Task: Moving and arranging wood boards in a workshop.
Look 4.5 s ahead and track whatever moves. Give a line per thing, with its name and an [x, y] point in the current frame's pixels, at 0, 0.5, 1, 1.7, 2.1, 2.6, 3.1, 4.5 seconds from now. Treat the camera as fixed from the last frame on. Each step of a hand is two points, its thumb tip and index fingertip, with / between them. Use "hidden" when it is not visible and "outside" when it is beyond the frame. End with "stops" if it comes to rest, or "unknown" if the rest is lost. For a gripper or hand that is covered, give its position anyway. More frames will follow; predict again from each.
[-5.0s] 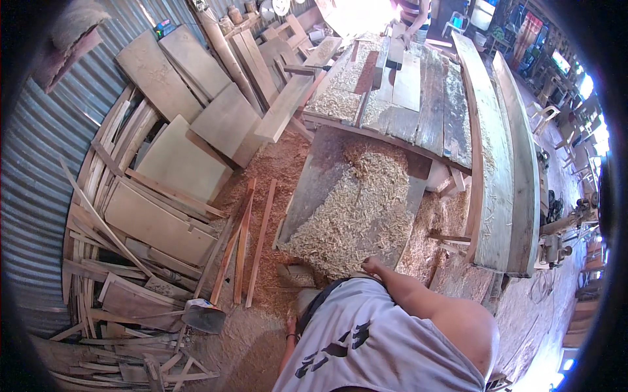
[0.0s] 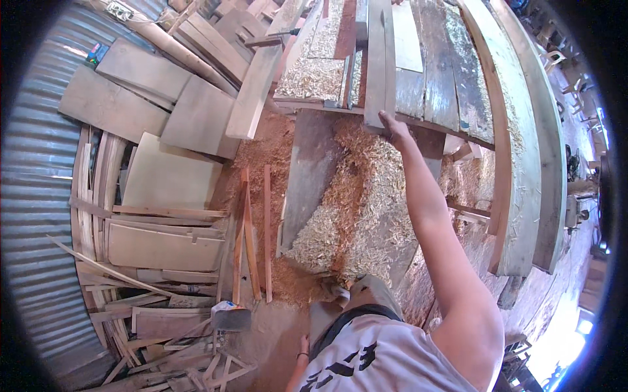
wide sawn wooden board: [376, 61] [385, 67] [388, 78] [383, 98] [382, 155] [374, 171] [364, 178] [468, 124]
narrow wooden strip: [390, 63] [400, 70] [405, 83] [400, 106] [422, 176] [432, 153] [444, 28] hidden
right hand: [387, 111]/[386, 115] [388, 127]/[386, 134] [388, 143]/[389, 152] [379, 180]/[380, 188] [373, 263]/[377, 262] [403, 234]/[396, 238] [357, 230]/[347, 231] [540, 227]/[524, 189]

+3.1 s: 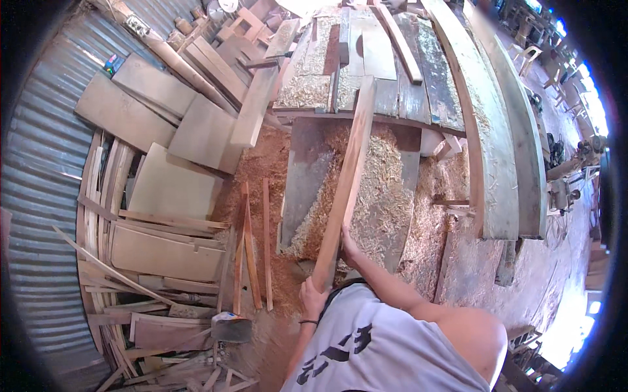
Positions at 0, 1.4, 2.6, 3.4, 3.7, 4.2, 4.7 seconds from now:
wide sawn wooden board: [348, 178] [431, 118] [440, 38] hidden hidden hidden hidden
left hand: [329, 284]/[311, 276] [367, 232]/[360, 220] [307, 292]/[310, 296] [306, 290]/[307, 292] [303, 305]/[304, 308] [298, 305]/[298, 307] [307, 297]/[308, 298]
right hand: [345, 217]/[336, 223] [483, 151]/[466, 134] [397, 277]/[401, 275] [393, 260]/[393, 258] [380, 274]/[381, 272] [381, 308]/[384, 307] [385, 322]/[387, 318]

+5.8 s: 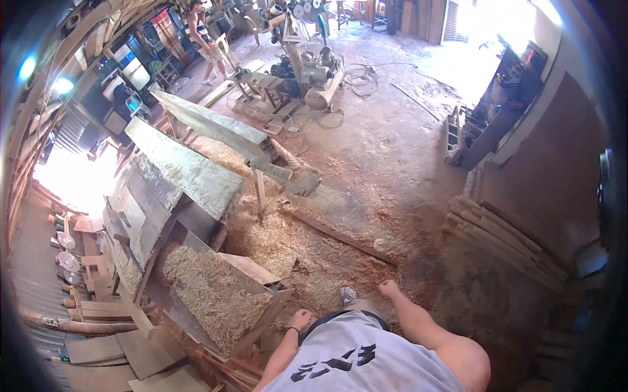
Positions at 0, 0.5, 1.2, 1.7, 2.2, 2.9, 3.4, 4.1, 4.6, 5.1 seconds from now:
left hand: [309, 309]/[310, 310] [320, 325]/[320, 327] [313, 356]/[314, 359] [391, 311]/[390, 311] [370, 320]/[368, 321] [342, 334]/[343, 335] [317, 352]/[319, 355] [297, 344]/[298, 343] unknown
right hand: [380, 283]/[380, 283] [379, 314]/[380, 315] [409, 326]/[411, 326] [424, 325]/[423, 326] [426, 319]/[425, 321] [403, 321]/[405, 319] [382, 317]/[385, 314] [375, 312]/[380, 304] [402, 304]/[410, 295] [399, 304]/[406, 296]

